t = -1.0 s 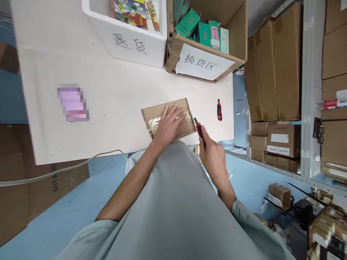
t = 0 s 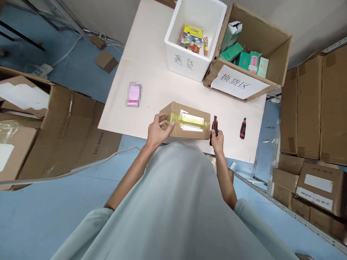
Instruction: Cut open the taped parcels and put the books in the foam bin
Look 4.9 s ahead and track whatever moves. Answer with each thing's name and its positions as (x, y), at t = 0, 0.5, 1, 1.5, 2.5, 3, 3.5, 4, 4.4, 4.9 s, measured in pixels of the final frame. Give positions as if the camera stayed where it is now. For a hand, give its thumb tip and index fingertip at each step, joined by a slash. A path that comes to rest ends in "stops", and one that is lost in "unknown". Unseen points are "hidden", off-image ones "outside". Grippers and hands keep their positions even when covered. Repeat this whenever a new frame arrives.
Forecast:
small taped cardboard parcel: (185, 121) (199, 126) (199, 126) (199, 126) (187, 125) (186, 126) (188, 128) (188, 128) (180, 122) (184, 117)
red and black utility knife: (214, 128) (214, 128) (192, 128) (189, 127) (215, 133) (211, 134) (215, 140) (217, 141) (207, 134) (217, 125)
left hand: (175, 124)/(167, 115) (184, 129)/(179, 119) (184, 128)/(182, 124) (184, 128)/(182, 123) (170, 124)/(170, 118) (167, 123)/(168, 118) (170, 124)/(171, 119) (170, 124)/(171, 118) (160, 121)/(159, 115) (170, 125)/(171, 113)
right hand: (213, 127)/(212, 131) (214, 132)/(213, 126) (195, 130)/(191, 124) (198, 128)/(190, 126) (216, 134)/(212, 129) (216, 137)/(211, 133) (219, 144)/(215, 139) (217, 144)/(217, 142) (205, 134)/(203, 135) (215, 126)/(211, 126)

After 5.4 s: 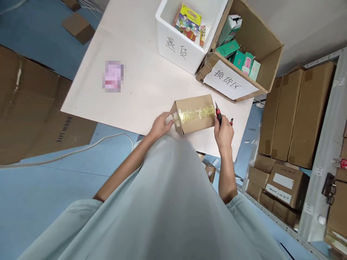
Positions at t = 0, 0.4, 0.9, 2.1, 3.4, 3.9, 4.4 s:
small taped cardboard parcel: (193, 115) (193, 114) (194, 114) (194, 115) (170, 116) stops
red and black utility knife: (219, 116) (196, 121) (178, 121) (180, 123) (200, 122) (200, 123) (195, 135)
left hand: (174, 121)/(175, 113) (180, 107)/(180, 101) (181, 108)/(182, 103) (179, 109)/(180, 104) (181, 118)/(182, 112) (185, 119)/(187, 121) (186, 118)/(187, 119)
right hand: (218, 118)/(217, 118) (198, 128)/(199, 118) (185, 132)/(184, 119) (185, 138)/(181, 123) (193, 131)/(195, 122) (192, 135)/(193, 124) (187, 146)/(189, 133)

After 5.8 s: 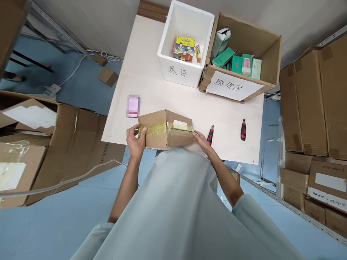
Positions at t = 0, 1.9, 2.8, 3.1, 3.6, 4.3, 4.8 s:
small taped cardboard parcel: (166, 129) (181, 123) (180, 128) (180, 123) stops
left hand: (144, 128)/(140, 125) (162, 126)/(163, 130) (168, 137)/(159, 120) (175, 133)/(183, 125) (168, 130)/(173, 128) (166, 125)/(167, 120) (179, 125)/(182, 121)
right hand: (192, 132)/(192, 130) (204, 124)/(201, 128) (200, 108)/(201, 110) (191, 120)/(190, 120) (186, 133)/(189, 133) (199, 135)/(204, 129) (193, 141)/(200, 128)

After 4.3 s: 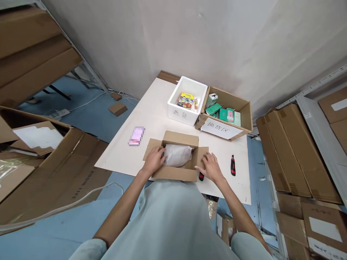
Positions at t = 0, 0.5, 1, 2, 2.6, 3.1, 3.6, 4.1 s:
small taped cardboard parcel: (177, 157) (177, 155) (175, 169) (176, 155) (178, 157) (174, 143) (166, 133) (167, 135)
white foam wrapping sheet: (177, 155) (182, 156) (181, 147) (221, 179) (211, 179) (205, 166) (208, 172) (212, 175)
cream illustrated paperback book: hidden hidden (183, 143) (225, 175) (220, 171) (217, 172) stops
left hand: (166, 155)/(167, 151) (177, 157)/(179, 153) (175, 142)/(172, 140) (224, 173)/(222, 162) (158, 153)/(151, 145) (149, 137)/(147, 132) (157, 132)/(155, 123) (203, 170)/(208, 166)
right hand: (195, 167)/(199, 161) (188, 172)/(195, 160) (192, 164)/(200, 152) (231, 177)/(231, 176) (209, 168)/(211, 167) (195, 150)/(195, 154) (200, 166)/(205, 167) (212, 183)/(220, 182)

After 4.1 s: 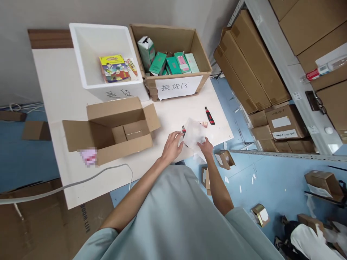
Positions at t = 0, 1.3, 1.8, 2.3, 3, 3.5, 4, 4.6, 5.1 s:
white foam wrapping sheet: (195, 136) (190, 110) (130, 107) (123, 126) (122, 130) stops
cream illustrated paperback book: (201, 131) (201, 131) (201, 131) (201, 131) (197, 134) (198, 134) (202, 124) (143, 106) (104, 113)
left hand: (182, 141)/(185, 135) (185, 104)/(179, 104) (112, 123)/(116, 118) (117, 140)/(119, 140) (184, 141)/(186, 137) (196, 140)/(193, 138) (199, 129)/(194, 134) (149, 122)/(150, 124) (101, 125)/(102, 112)
right hand: (197, 143)/(204, 137) (193, 122)/(202, 103) (144, 108)/(149, 102) (113, 131)/(120, 136) (198, 135)/(199, 135) (202, 141)/(202, 140) (206, 129)/(203, 130) (155, 116)/(157, 108) (119, 108)/(127, 114)

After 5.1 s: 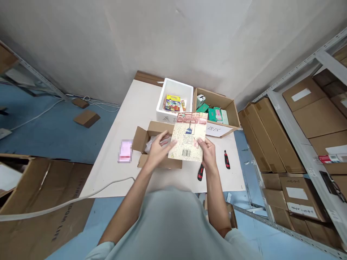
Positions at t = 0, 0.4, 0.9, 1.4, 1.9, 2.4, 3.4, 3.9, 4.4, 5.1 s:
small taped cardboard parcel: (158, 144) (158, 144) (158, 144) (158, 144) (158, 144) (158, 144) (158, 144) (158, 144) (158, 144) (181, 146)
white foam wrapping sheet: (152, 144) (152, 144) (152, 144) (152, 144) (152, 144) (152, 144) (152, 144) (152, 144) (152, 144) (178, 143)
cream illustrated paperback book: (188, 136) (182, 137) (180, 135) (171, 143) (169, 149) (172, 143) (168, 165) (181, 127) (174, 106) (174, 106)
left hand: (178, 141)/(174, 132) (164, 144)/(169, 146) (172, 155)/(177, 146) (152, 149)/(157, 141) (150, 143)/(149, 143) (151, 142)/(154, 130) (147, 145)/(149, 159) (163, 134)/(163, 123) (128, 127)/(131, 129) (164, 142)/(164, 142)
right hand: (198, 137)/(194, 140) (189, 140)/(184, 138) (168, 142)/(171, 143) (174, 146)/(173, 141) (168, 155)/(166, 148) (180, 143)/(180, 134) (182, 154)/(177, 159) (185, 130)/(187, 124) (196, 139)/(194, 142) (201, 159)/(199, 154)

